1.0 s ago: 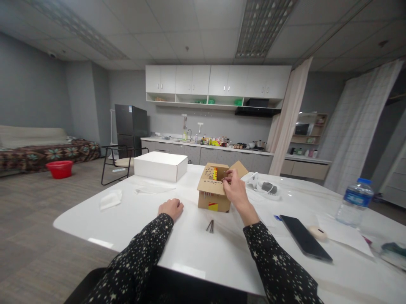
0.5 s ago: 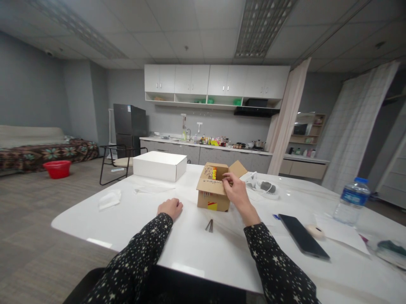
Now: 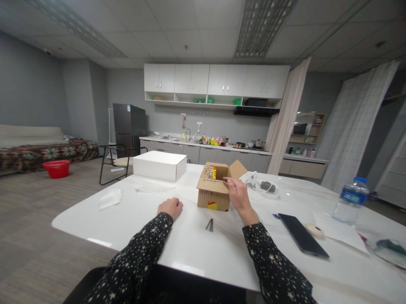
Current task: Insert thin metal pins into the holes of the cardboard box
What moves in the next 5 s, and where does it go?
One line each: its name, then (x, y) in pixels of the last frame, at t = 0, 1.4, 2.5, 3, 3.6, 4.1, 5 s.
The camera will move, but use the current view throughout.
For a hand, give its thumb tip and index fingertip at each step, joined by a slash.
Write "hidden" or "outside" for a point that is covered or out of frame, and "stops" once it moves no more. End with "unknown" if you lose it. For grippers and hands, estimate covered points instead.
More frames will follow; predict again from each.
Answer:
thin metal pin: (208, 225) (208, 225) (217, 219) hidden hidden (225, 201) (240, 190)
left hand: (180, 203)/(178, 208) (178, 203)/(176, 207) (190, 197)/(187, 203) (197, 191)/(194, 197) (204, 188)/(201, 195) (205, 187)/(202, 194) (209, 185)/(207, 191)
right hand: (230, 180)/(222, 180) (229, 182)/(224, 183) (219, 218)/(222, 218) (224, 207)/(226, 210) (233, 199)/(232, 199) (235, 195)/(233, 196) (256, 185)/(255, 183)

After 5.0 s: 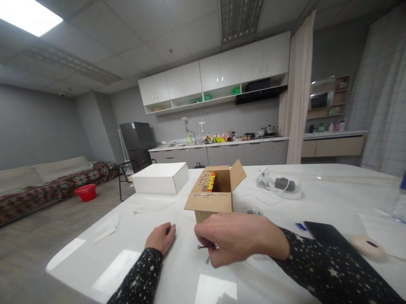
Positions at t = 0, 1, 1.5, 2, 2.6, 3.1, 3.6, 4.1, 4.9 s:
thin metal pin: (204, 247) (233, 186) (241, 195) (242, 200) (238, 203) (234, 206) (235, 208) (233, 209) (231, 212)
left hand: (174, 225)/(169, 237) (177, 243)/(167, 259) (181, 271)/(171, 293) (184, 285)/(176, 302) (180, 286)/outside (177, 289)/outside (178, 298)/outside (176, 300)/outside (172, 301)/outside
right hand: (215, 254)/(213, 249) (239, 191)/(233, 185) (246, 201)/(241, 198) (247, 208)/(241, 205) (243, 210)/(238, 207) (240, 213)/(235, 212) (239, 216)/(234, 213) (238, 216)/(233, 214) (235, 214)/(230, 210)

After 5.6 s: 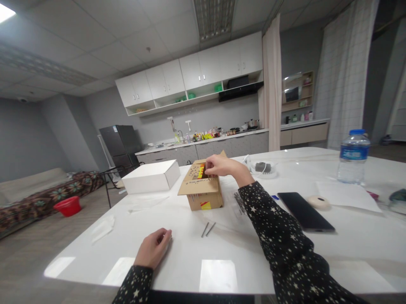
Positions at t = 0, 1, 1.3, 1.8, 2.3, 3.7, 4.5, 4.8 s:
left hand: (172, 230)/(168, 243) (171, 230)/(168, 242) (171, 230)/(168, 243) (171, 230)/(168, 243) (171, 230)/(168, 242) (172, 230)/(169, 243) (165, 232)/(163, 244) (160, 234)/(155, 247)
right hand: (207, 173)/(210, 174) (207, 169)/(204, 170) (208, 170)/(205, 171) (209, 172)/(206, 174) (210, 174)/(208, 177) (203, 176)/(211, 180) (169, 200)/(174, 202) (169, 265)/(175, 258)

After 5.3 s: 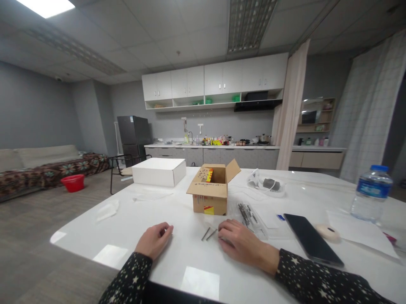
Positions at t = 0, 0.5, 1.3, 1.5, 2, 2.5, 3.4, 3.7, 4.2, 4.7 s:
thin metal pin: (212, 234) (209, 237) (207, 236) (207, 234) (216, 229) (214, 231) (213, 221) (212, 221) (216, 215) (231, 195)
left hand: (172, 227)/(168, 238) (168, 227)/(165, 237) (164, 228)/(162, 237) (161, 230)/(160, 238) (160, 233)/(160, 239) (160, 215)/(162, 218) (152, 210)/(154, 214) (152, 212)/(154, 216) stops
right hand: (223, 241)/(220, 244) (211, 245)/(207, 247) (204, 245)/(202, 247) (201, 243)/(201, 249) (210, 235)/(206, 239) (201, 239)/(200, 239) (189, 231)/(188, 232) (188, 236)/(185, 233) (191, 231)/(186, 228) (200, 207)/(204, 205)

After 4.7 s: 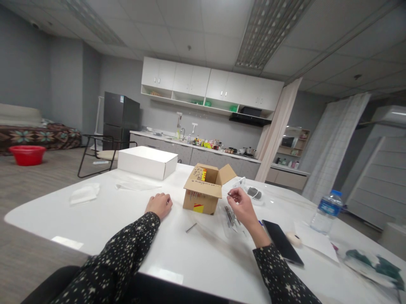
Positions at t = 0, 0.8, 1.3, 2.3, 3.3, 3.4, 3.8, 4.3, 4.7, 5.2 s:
thin metal pin: (230, 195) (223, 172) (227, 175) (225, 177) (223, 180) stops
left hand: (170, 200)/(169, 204) (173, 201)/(172, 204) (177, 202)/(176, 205) (176, 204)/(175, 205) stops
right hand: (228, 197)/(230, 196) (220, 176)/(221, 168) (227, 175)/(226, 173) (226, 177)/(224, 177) (223, 180)/(221, 180) (223, 180)/(220, 180) (223, 178)/(221, 180) (224, 178)/(220, 177) (225, 178)/(221, 176) (221, 179)/(220, 179)

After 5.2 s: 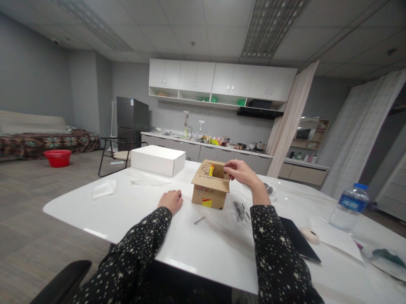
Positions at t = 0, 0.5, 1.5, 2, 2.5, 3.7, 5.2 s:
thin metal pin: (225, 172) (223, 172) (224, 173) (222, 175) (222, 178) (222, 180) hidden
right hand: (224, 169)/(223, 170) (222, 170)/(221, 171) (224, 170)/(222, 171) (223, 175)/(221, 176) (225, 178)/(222, 179) (223, 181)/(222, 181) (197, 221)/(194, 222)

